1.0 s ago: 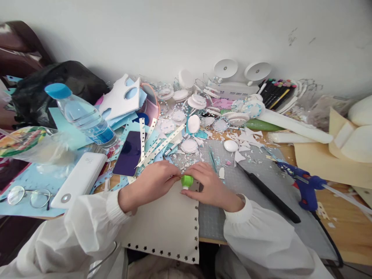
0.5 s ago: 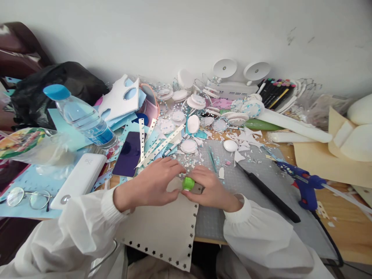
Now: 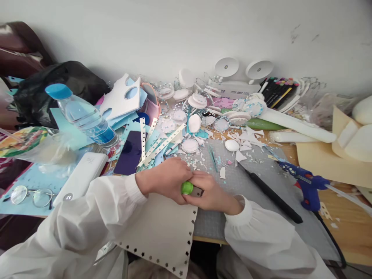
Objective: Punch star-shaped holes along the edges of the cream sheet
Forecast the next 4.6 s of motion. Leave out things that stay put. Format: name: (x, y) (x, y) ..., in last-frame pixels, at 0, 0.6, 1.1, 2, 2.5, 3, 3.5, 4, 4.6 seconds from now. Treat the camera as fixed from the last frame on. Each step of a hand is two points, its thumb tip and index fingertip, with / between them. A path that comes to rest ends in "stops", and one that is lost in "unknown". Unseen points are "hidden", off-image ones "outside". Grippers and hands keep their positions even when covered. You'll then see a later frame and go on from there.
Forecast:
green craft punch: (188, 188) (188, 182) (184, 179) (182, 184) stops
cream sheet with star holes: (158, 227) (162, 219) (166, 211) (167, 211) (165, 211) (166, 210) (164, 210) (165, 209) (167, 207)
teal tweezers: (214, 160) (214, 160) (214, 160) (214, 160) (214, 160) (214, 160) (211, 157) (221, 158) (205, 175)
left hand: (187, 195)/(182, 185) (192, 191)/(183, 179) (188, 185)/(185, 176) (186, 189)/(185, 180) (183, 185)/(183, 182) (183, 187)/(184, 182) (182, 187)/(181, 184) (184, 188)/(181, 183) (185, 185)/(182, 182)
right hand: (184, 194)/(189, 192) (183, 188)/(185, 183) (189, 187)/(186, 176) (187, 185)/(188, 183) (186, 185)/(193, 185) (185, 186)/(191, 183) (213, 159)/(214, 161) (216, 157)/(216, 158) (195, 176)/(194, 174)

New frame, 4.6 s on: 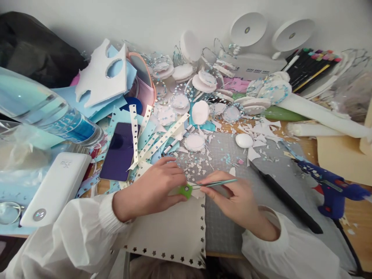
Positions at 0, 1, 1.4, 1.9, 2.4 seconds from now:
teal tweezers: (214, 184) (214, 185) (210, 176) (224, 164) (235, 155)
right hand: (203, 187)/(201, 185) (202, 186)/(201, 190) (199, 178)/(202, 180) (215, 164)/(216, 165) (227, 156)/(227, 154)

